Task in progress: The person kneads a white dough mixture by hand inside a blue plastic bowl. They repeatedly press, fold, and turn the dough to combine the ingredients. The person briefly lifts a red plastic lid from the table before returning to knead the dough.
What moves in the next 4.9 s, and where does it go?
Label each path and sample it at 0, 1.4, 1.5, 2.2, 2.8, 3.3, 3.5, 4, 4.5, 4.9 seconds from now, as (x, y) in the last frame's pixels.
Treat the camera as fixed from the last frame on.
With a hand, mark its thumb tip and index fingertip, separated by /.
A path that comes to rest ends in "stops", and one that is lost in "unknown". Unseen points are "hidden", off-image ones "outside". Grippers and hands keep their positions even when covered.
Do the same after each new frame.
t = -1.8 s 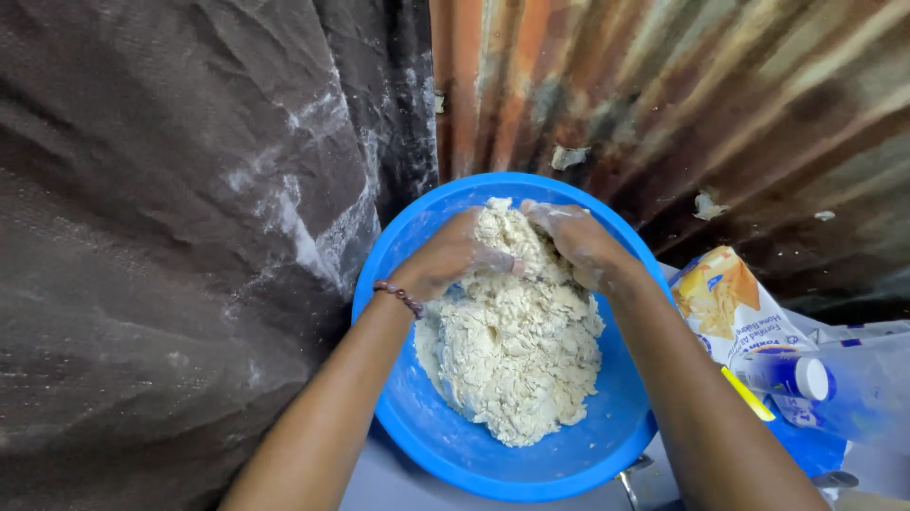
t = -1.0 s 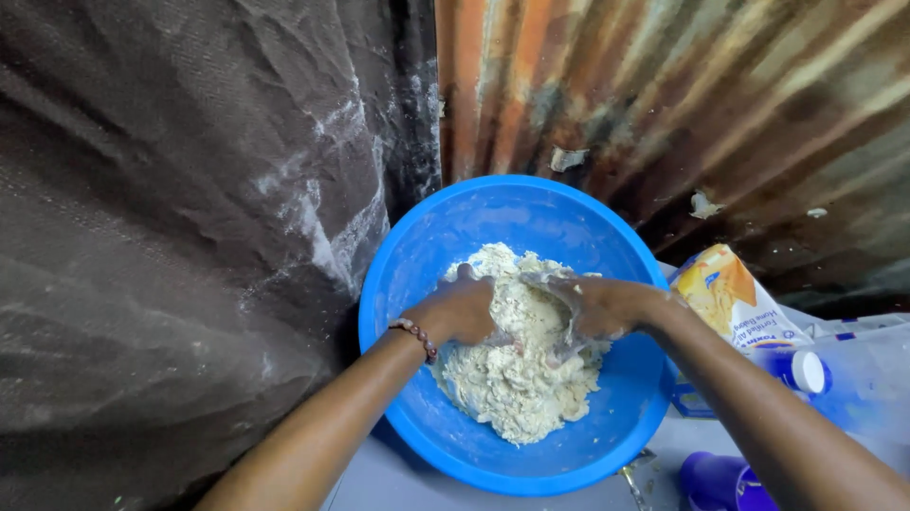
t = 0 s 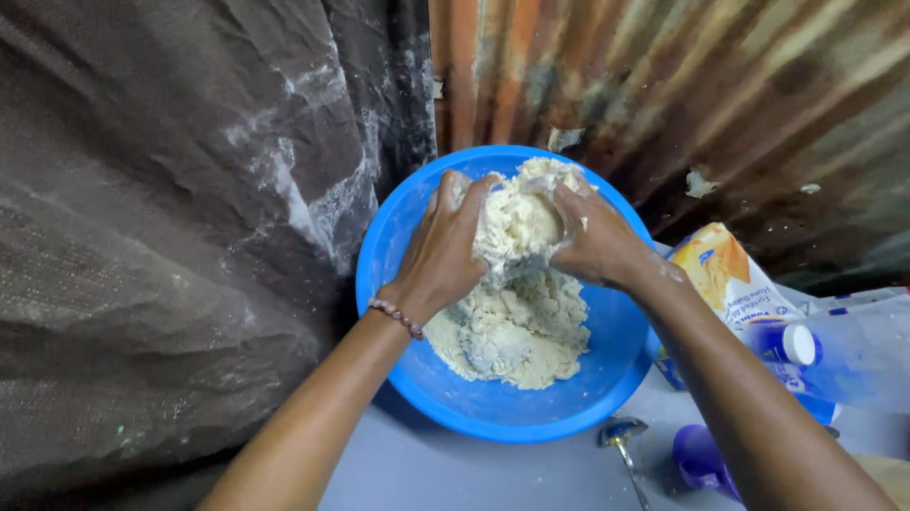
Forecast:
white crumbly dough: (512, 284) (508, 301) (506, 306) (506, 327) stops
left hand: (472, 259)/(491, 186) (487, 259)/(485, 234) (490, 272)/(485, 231) (524, 241)/(520, 199) (491, 217)/(496, 206) (516, 248)/(515, 228) (493, 231)/(495, 225) (494, 228)/(512, 218) (511, 203)/(524, 189) (492, 183)/(485, 180)
right hand: (543, 259)/(534, 182) (515, 275)/(518, 243) (523, 285)/(518, 232) (528, 206)/(504, 221) (537, 192)/(525, 222) (581, 170)/(524, 190) (587, 170)/(533, 190) (586, 166)/(518, 187) (497, 228)/(520, 201) (516, 222)/(512, 200)

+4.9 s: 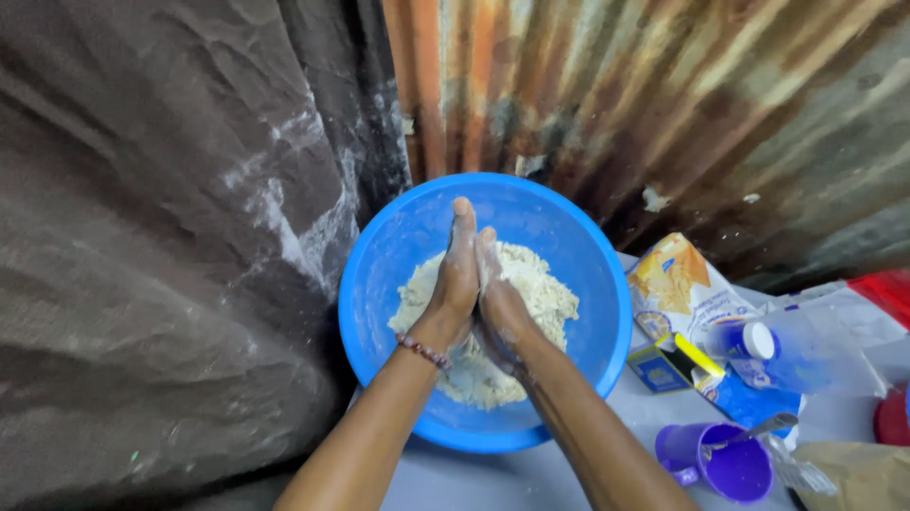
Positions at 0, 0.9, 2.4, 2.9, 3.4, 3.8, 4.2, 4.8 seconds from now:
left hand: (468, 208)/(464, 206) (530, 233)/(529, 204) (520, 269)/(512, 264) (493, 246)/(505, 254) (477, 222)/(498, 227) (479, 227)/(506, 234) (499, 256)/(474, 229) (499, 237)/(491, 228)
right hand: (497, 245)/(492, 225) (537, 229)/(501, 219) (588, 203)/(520, 204) (564, 227)/(516, 223) (499, 230)/(486, 217) (474, 253)/(484, 223) (465, 300)/(483, 254) (477, 312)/(476, 270)

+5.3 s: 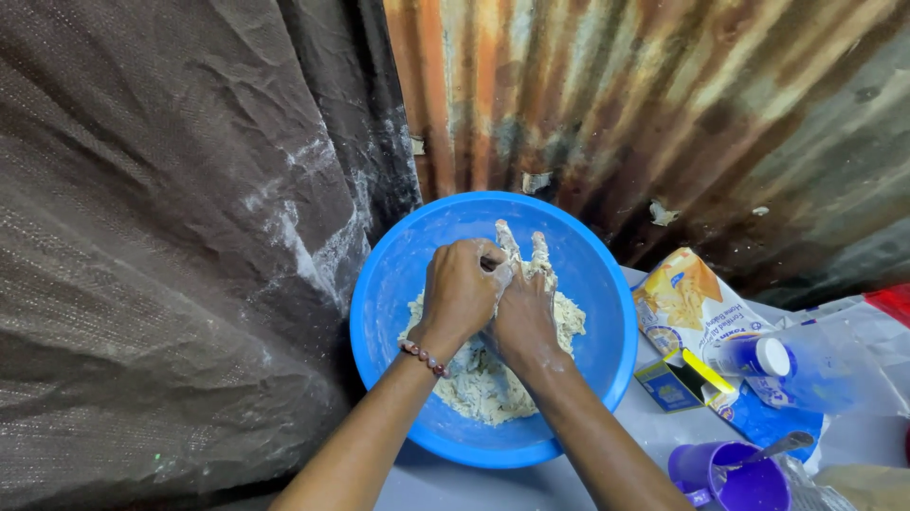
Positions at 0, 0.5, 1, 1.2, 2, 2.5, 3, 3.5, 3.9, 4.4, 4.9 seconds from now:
left hand: (506, 267)/(507, 262) (492, 263)/(497, 265) (503, 274)/(503, 267) (501, 278)/(500, 273) (465, 253)/(467, 259) (496, 275)/(511, 291) (517, 301)/(523, 295) (477, 270)/(483, 258) (463, 283)/(469, 282) (486, 366)/(459, 321) (440, 314)/(437, 312)
right hand: (476, 298)/(486, 255) (468, 328)/(464, 294) (469, 325)/(470, 298) (475, 332)/(473, 306) (529, 242)/(508, 219) (555, 236)/(499, 207) (543, 237)/(485, 213) (553, 232)/(492, 208) (552, 247)/(523, 247) (551, 239)/(521, 244) (572, 230)/(493, 224)

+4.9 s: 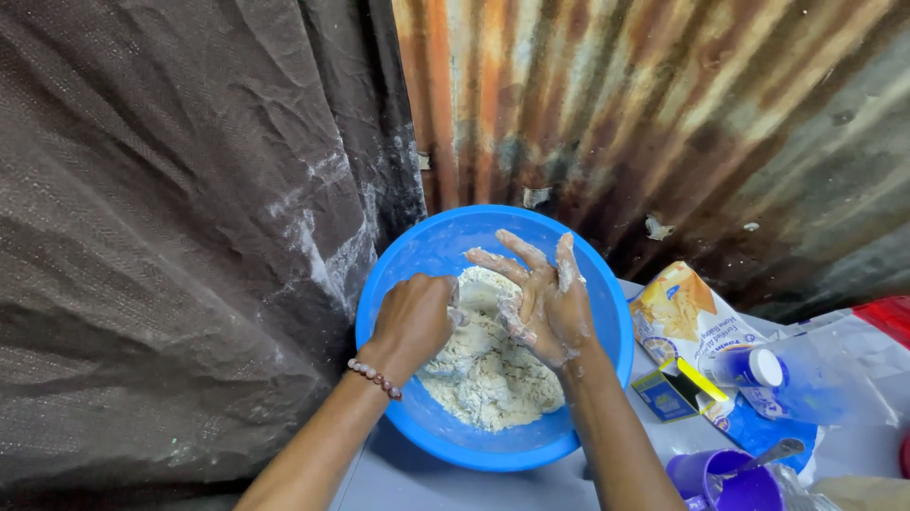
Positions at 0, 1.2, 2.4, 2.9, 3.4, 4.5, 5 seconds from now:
left hand: (442, 317)/(440, 315) (495, 296)/(501, 299) (462, 294)/(472, 290) (453, 320)/(448, 297) (426, 310)/(428, 311) (459, 283)/(460, 295) (480, 257)/(485, 260)
right hand: (570, 236)/(495, 230) (542, 244)/(491, 222) (568, 240)/(516, 233) (567, 240)/(517, 238) (562, 241)/(516, 244) (560, 240)/(496, 254) (477, 317)/(479, 274)

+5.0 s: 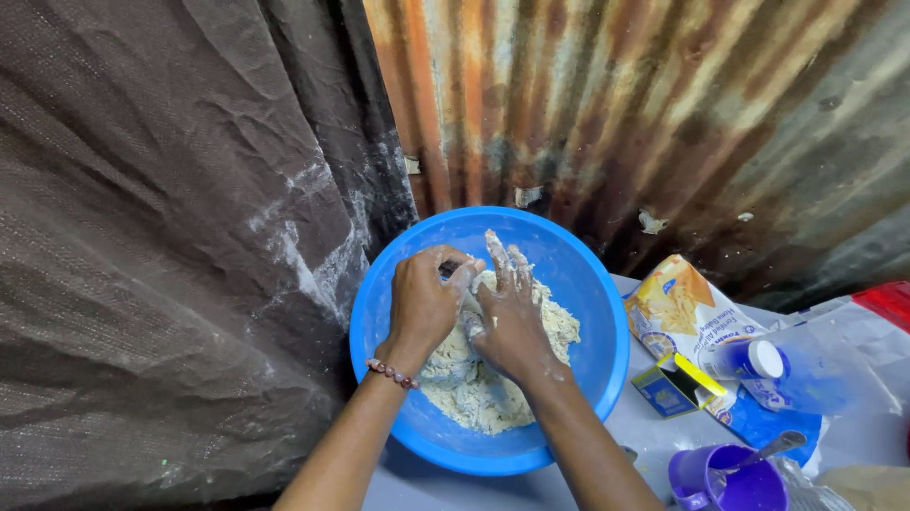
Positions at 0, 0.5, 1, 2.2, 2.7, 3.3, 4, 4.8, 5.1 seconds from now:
left hand: (468, 261)/(474, 263) (474, 258)/(469, 259) (513, 275)/(505, 263) (526, 274)/(534, 261) (476, 281)/(486, 293) (448, 280)/(461, 278) (502, 305)/(503, 302) (477, 282)/(481, 276) (464, 276)/(465, 284)
right hand: (470, 321)/(471, 277) (461, 337)/(463, 315) (464, 311)/(464, 328) (467, 319)/(468, 329) (474, 308)/(499, 272) (458, 306)/(506, 267) (484, 299)/(507, 262) (487, 310)/(479, 269) (489, 280)/(504, 267)

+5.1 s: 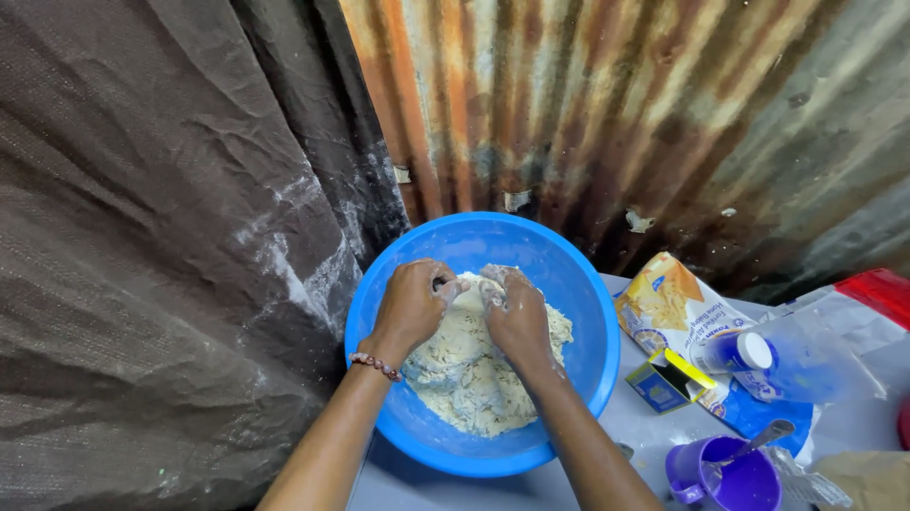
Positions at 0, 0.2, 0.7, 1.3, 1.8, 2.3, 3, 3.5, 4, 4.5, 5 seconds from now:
left hand: (456, 281)/(458, 289) (460, 289)/(456, 291) (459, 291)/(462, 295) (456, 284)/(452, 309) (453, 280)/(436, 308) (454, 289)/(444, 302) (471, 296)/(475, 312) (451, 268)/(467, 269) (470, 266)/(483, 250) (481, 269)/(486, 246) (517, 312)/(521, 269)
right hand: (482, 284)/(496, 271) (494, 268)/(482, 305) (481, 283)/(480, 293) (483, 288)/(472, 301) (488, 275)/(481, 297) (504, 283)/(506, 307) (491, 275)/(480, 264) (470, 298)/(481, 262) (484, 253)/(472, 252) (492, 257)/(486, 251) (532, 248)/(488, 253)

